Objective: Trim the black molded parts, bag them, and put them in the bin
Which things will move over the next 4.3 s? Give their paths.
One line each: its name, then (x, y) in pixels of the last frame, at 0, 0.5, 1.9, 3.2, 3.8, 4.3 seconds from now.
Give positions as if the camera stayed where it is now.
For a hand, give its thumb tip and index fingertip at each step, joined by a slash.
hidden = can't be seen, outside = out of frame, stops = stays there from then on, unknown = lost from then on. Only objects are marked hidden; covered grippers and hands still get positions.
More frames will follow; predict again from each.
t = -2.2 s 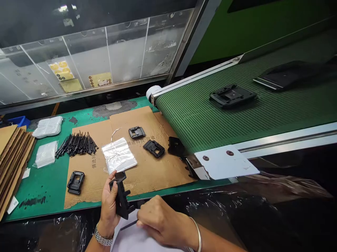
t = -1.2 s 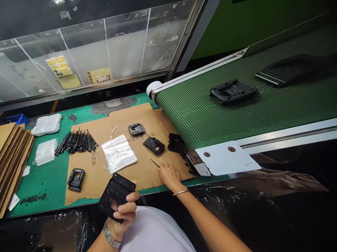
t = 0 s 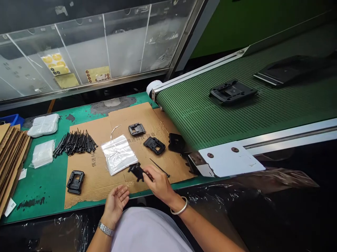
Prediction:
black molded plastic part: (138, 172) (145, 177) (145, 177) (145, 177) (144, 177) (131, 205)
clear plastic bag: hidden (120, 155) (123, 160) (145, 194) (116, 174) (128, 172)
left hand: (120, 186)/(123, 186) (113, 175)/(113, 174) (113, 157)/(114, 161) (134, 192)/(130, 193) (109, 181)/(112, 178) (122, 175)/(123, 171)
right hand: (144, 173)/(141, 175) (123, 174)/(123, 173) (123, 157)/(122, 163) (152, 185)/(153, 184) (145, 182)/(150, 184) (142, 205)/(140, 204)

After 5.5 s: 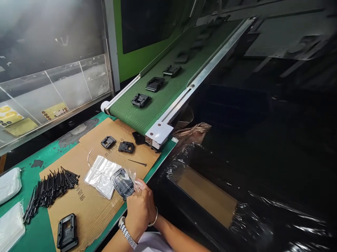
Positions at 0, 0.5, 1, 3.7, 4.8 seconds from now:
black molded plastic part: hidden (136, 179) (180, 174) hidden hidden
thin black trimming tool: (137, 162) (137, 162) (137, 162) (137, 162) (116, 183)
clear plastic bag: hidden (140, 182) (180, 173) hidden hidden
black molded plastic part: (140, 100) (140, 100) (140, 100) (134, 110) (103, 203)

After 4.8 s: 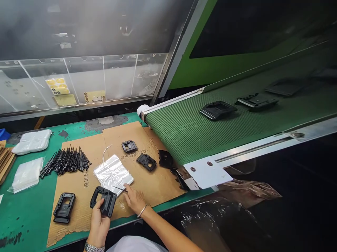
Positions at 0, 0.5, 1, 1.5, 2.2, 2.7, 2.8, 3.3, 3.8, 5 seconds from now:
thin black trimming tool: (122, 189) (130, 186) (140, 183) (140, 206) (142, 225) (141, 203) (143, 211) (144, 242) (149, 243) outside
black molded plastic part: (103, 201) (108, 201) (113, 202) (119, 203) (121, 210) (133, 230) (132, 229) (138, 242) (135, 236) outside

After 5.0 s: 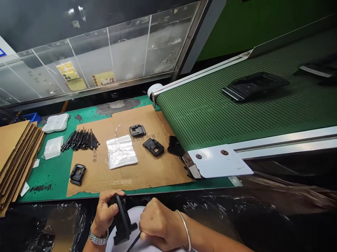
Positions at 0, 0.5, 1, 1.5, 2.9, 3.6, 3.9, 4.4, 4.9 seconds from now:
thin black trimming tool: (134, 242) (129, 211) (125, 188) (133, 200) (158, 162) stops
black molded plastic part: (122, 219) (126, 189) (122, 204) (120, 198) (111, 195) (130, 174) stops
left hand: (116, 207)/(122, 196) (115, 180)/(118, 172) (119, 189)/(120, 180) (115, 186)/(115, 175) (117, 188)/(119, 184) (112, 215)/(118, 205) unknown
right hand: (143, 231)/(153, 234) (129, 207)/(135, 207) (129, 188)/(135, 193) (137, 200)/(142, 208) (137, 186)/(134, 175) (122, 161)/(120, 160) (114, 163)/(115, 159) (113, 154)/(115, 155) (113, 147)/(118, 150)

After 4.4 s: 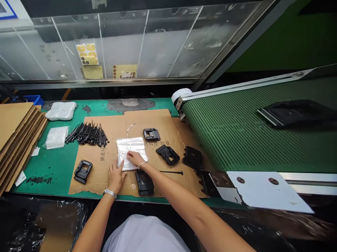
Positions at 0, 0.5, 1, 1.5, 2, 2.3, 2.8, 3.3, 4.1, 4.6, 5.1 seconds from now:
black molded plastic part: (144, 182) (144, 182) (144, 182) (144, 182) (144, 182) (144, 182) (144, 182) (149, 184) (149, 193) (143, 187) (155, 196)
clear plastic bag: (132, 153) (130, 153) (133, 164) (145, 193) (148, 197) (158, 194) (146, 183) (125, 182) (138, 184) (142, 186) (164, 202)
left hand: (125, 170)/(124, 161) (126, 168)/(124, 159) (120, 161)/(122, 156) (140, 176)/(141, 180) (140, 177)/(143, 175) (153, 194)/(149, 198) (140, 184)/(133, 180) (117, 179)/(119, 174) (134, 186)/(135, 181) (158, 198)/(158, 194) (183, 222)/(181, 213)
right hand: (124, 155)/(125, 157) (130, 150)/(133, 153) (141, 157)/(143, 160) (153, 184)/(152, 186) (160, 193)/(161, 197) (149, 201)/(158, 202) (158, 176)/(159, 180) (149, 186)/(149, 181) (156, 197)/(154, 197) (155, 192)/(152, 177) (161, 196)/(154, 191)

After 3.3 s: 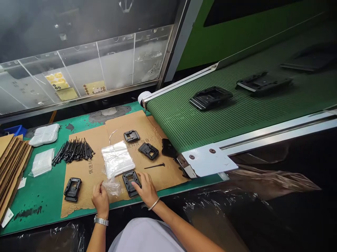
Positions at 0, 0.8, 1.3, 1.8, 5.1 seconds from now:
black molded plastic part: (132, 183) (133, 191) (126, 186) (132, 191) outside
clear plastic bag: (112, 187) (123, 186) (126, 186) (141, 194) outside
left hand: (103, 186)/(106, 181) (119, 189)/(121, 184) (139, 193)/(138, 189) (153, 205)/(150, 199) outside
right hand: (132, 185)/(133, 179) (138, 192)/(139, 194) (137, 189)/(135, 175) (139, 190)/(135, 187) outside

